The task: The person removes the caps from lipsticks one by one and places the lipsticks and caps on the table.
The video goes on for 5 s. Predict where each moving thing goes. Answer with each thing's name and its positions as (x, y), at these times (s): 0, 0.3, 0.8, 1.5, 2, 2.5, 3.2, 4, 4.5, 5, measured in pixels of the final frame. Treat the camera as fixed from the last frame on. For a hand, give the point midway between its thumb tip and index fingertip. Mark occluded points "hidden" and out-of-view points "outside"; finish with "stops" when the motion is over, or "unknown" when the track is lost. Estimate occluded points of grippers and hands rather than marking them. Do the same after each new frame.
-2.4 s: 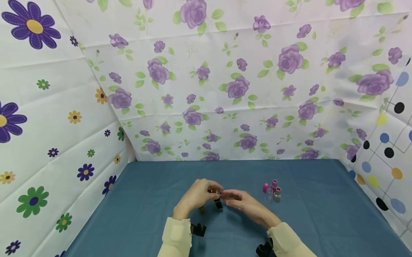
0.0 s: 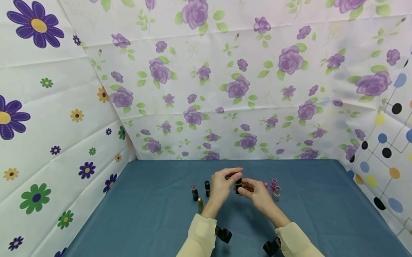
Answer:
square black and gold lipstick base: (238, 189) (240, 189) (240, 189) (240, 190) (240, 191) (240, 191) (247, 196) (263, 179) (276, 184) (283, 194)
square black and gold lipstick cap: (238, 181) (239, 180) (239, 180) (239, 181) (239, 181) (238, 181) (229, 169) (239, 176) (254, 183) (265, 193)
left hand: (239, 170) (240, 169) (239, 169) (238, 169) (238, 170) (237, 170) (228, 159) (239, 167) (254, 173) (265, 186)
right hand: (234, 183) (235, 183) (236, 184) (236, 185) (237, 186) (237, 186) (242, 192) (258, 174) (268, 179) (276, 190)

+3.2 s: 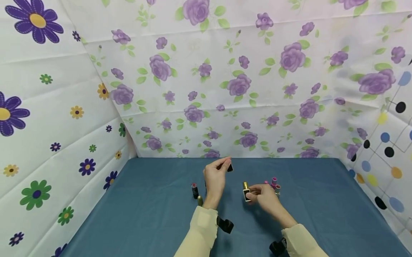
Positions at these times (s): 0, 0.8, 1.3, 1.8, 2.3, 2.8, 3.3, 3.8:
square black and gold lipstick base: (247, 194) (264, 177) (276, 182) (283, 192) (284, 201) stops
square black and gold lipstick cap: (229, 167) (240, 174) (255, 181) (265, 192) (269, 200) (272, 203) stops
left hand: (228, 158) (239, 165) (254, 172) (265, 185) (271, 194) (275, 199) (274, 199) (272, 194)
right hand: (242, 190) (258, 173) (269, 178) (276, 189) (279, 198) (278, 202) (277, 202) (282, 199)

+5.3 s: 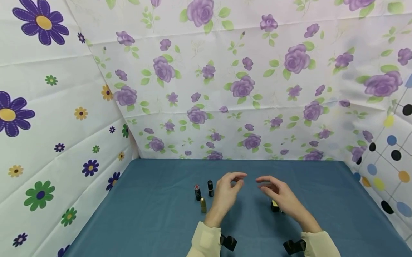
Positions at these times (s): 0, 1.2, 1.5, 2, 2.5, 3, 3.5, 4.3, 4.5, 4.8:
peach lipstick in round black base: (211, 193) (211, 193) (211, 193) (211, 193) (212, 193) (220, 191) (231, 194) (237, 196) stops
round black lipstick cap: (210, 184) hidden hidden hidden (211, 182) (216, 181) (226, 182) (234, 181) stops
left hand: (242, 176) (218, 176) (217, 178) (214, 182) (212, 182) (219, 180) (230, 181) (238, 174) stops
right hand: (254, 182) (237, 183) (235, 184) (235, 185) (229, 186) (226, 188) (228, 188) (232, 189) stops

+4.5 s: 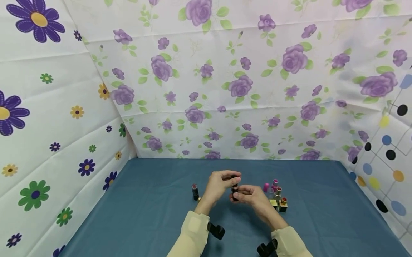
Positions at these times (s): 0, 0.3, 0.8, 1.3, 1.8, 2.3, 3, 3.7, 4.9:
peach lipstick in round black base: (235, 196) (236, 195) (237, 196) (236, 200) (240, 194) (243, 189) stops
round black lipstick cap: (233, 180) (234, 180) (235, 180) (226, 172) (228, 175) (231, 178) (232, 185) (237, 187) (238, 189)
left hand: (237, 175) (238, 175) (237, 174) (228, 163) (228, 165) (235, 174) (236, 182) (239, 185) (235, 180)
right hand: (230, 188) (230, 190) (231, 190) (231, 196) (235, 189) (238, 185) (238, 184) (240, 185) (244, 181)

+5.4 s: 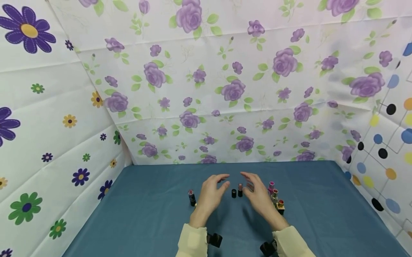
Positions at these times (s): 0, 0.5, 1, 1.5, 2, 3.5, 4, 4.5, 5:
slim gold lipstick base: (198, 214) (198, 214) (198, 214) (198, 214) (198, 213) (217, 200) (220, 199) (225, 195) (228, 195)
slim gold lipstick cap: (197, 206) (197, 206) (197, 206) (197, 206) (196, 206) (213, 191) (219, 189) (224, 186) (226, 186)
left hand: (227, 178) (221, 177) (207, 185) (205, 199) (201, 207) (215, 185) (221, 182) (225, 179) (226, 178)
right hand: (238, 178) (232, 178) (225, 183) (218, 188) (214, 192) (216, 195) (215, 196) (220, 192) (222, 192)

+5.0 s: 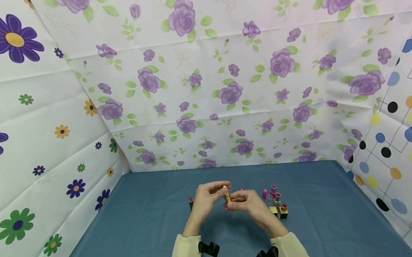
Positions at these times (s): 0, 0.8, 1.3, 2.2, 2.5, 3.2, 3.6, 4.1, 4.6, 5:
slim gold lipstick base: (229, 201) (242, 191) (244, 191) (248, 205) (248, 205) (248, 207) (249, 210) stops
slim gold lipstick cap: (226, 191) (223, 189) (233, 197) (238, 207) stops
left hand: (226, 183) (222, 179) (233, 189) (240, 203) (240, 203) (236, 198) (222, 187) (206, 184) (200, 191) (197, 197)
right hand: (223, 198) (236, 191) (240, 193) (244, 205) (244, 206) (242, 201) (235, 189) (219, 189) (211, 195) (210, 198)

